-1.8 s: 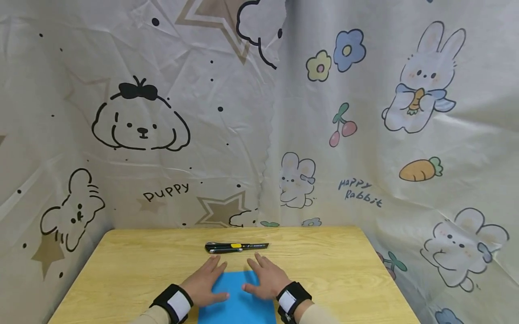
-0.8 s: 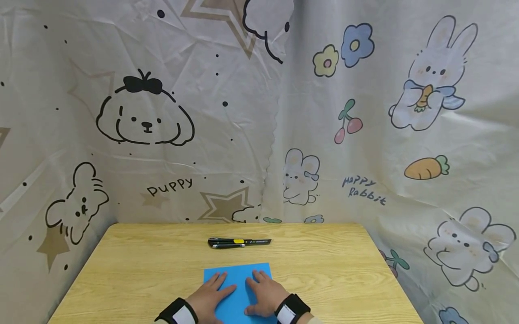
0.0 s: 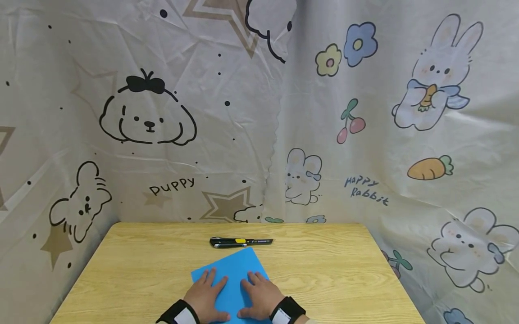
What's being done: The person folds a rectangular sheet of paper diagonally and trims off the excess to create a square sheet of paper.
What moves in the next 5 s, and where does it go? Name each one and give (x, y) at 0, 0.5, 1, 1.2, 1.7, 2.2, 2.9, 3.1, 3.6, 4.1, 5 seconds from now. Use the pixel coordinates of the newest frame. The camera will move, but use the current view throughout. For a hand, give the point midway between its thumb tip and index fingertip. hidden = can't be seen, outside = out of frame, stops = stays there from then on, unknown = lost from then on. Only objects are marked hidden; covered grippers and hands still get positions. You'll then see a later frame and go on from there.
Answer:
blue sheet of paper: (234, 290) (231, 290) (232, 290) (232, 288) (231, 285) (233, 285) (240, 286) (240, 285) (240, 279) (241, 281) (239, 273)
black and yellow utility knife: (240, 242) (240, 242) (240, 237) (240, 234) stops
left hand: (225, 292) (232, 258) (237, 251) (238, 248) (233, 242) (234, 248) (234, 281) (233, 281) (241, 307) (240, 304) (238, 284)
right hand: (234, 292) (232, 289) (232, 283) (233, 281) (233, 278) (232, 273) (239, 298) (242, 311) (242, 311) (248, 309) (266, 285)

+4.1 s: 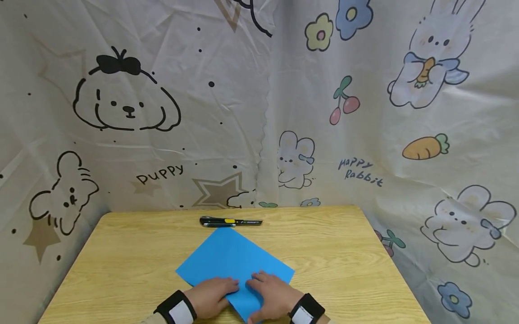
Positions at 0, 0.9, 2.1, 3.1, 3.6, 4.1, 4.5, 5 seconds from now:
blue sheet of paper: (234, 268) (232, 260) (225, 254) (230, 251) stops
left hand: (234, 291) (231, 271) (235, 273) (235, 267) (235, 266) (235, 266) (234, 267) (237, 274)
right hand: (242, 295) (260, 271) (252, 250) (238, 273) (240, 272) (236, 277) unknown

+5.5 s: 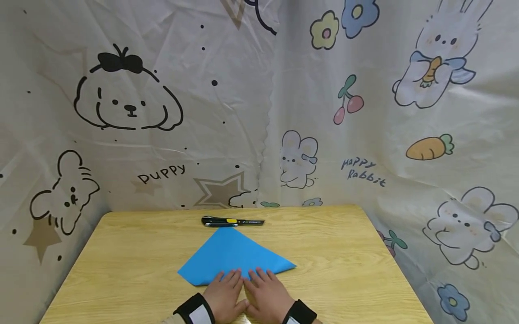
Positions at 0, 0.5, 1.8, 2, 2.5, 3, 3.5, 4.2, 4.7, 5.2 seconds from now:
blue sheet of paper: (230, 256) (230, 255) (219, 250) stops
left hand: (242, 286) (244, 288) (234, 278) (235, 278) (233, 279) (233, 279) (233, 279) (234, 279) (234, 278) (229, 281)
right hand: (237, 286) (239, 287) (237, 275) (238, 274) (246, 271) (255, 268) (264, 267) (242, 274) stops

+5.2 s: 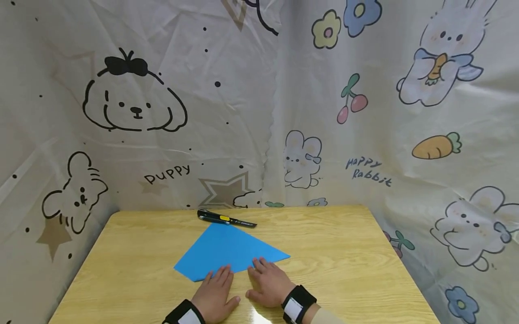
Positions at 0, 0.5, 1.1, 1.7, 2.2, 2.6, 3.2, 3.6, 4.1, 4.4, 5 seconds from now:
blue sheet of paper: (224, 249) (224, 250) (224, 250) (224, 250) (224, 250) (223, 250) (224, 251) (226, 250) (224, 249) (222, 250) (222, 265)
left hand: (234, 280) (228, 283) (222, 285) unknown

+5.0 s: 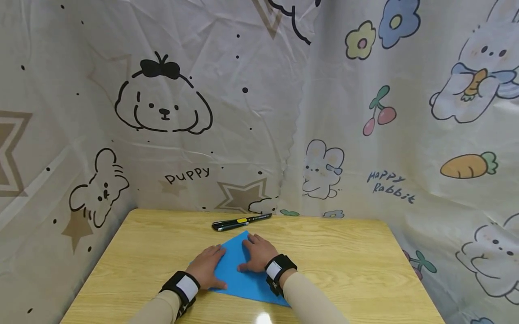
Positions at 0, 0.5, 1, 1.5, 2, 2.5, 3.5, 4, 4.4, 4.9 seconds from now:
blue sheet of paper: (235, 270) (244, 280) (245, 282) (247, 283) (248, 283) (252, 272) (256, 248) (259, 240) (259, 244) (265, 253)
left hand: (223, 262) (224, 259) (224, 257) (227, 259) (229, 260) (217, 243) (216, 233) (217, 225) (212, 225) (219, 220)
right hand: (236, 250) (241, 256) (245, 256) (248, 256) (253, 253) (259, 240) (269, 237) (271, 227) stops

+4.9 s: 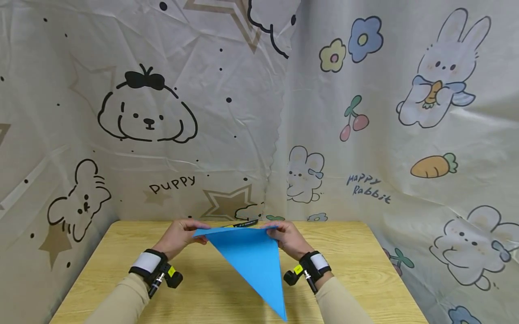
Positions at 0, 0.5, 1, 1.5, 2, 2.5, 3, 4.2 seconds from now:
blue sheet of paper: (251, 257) (248, 257) (239, 238) (240, 243) (240, 241) (239, 241) (238, 241) (236, 239)
left hand: (205, 227) (205, 231) (215, 229) (223, 235) (228, 238) (232, 239) (230, 239) (224, 239)
right hand: (259, 228) (259, 229) (252, 228) (241, 238) stops

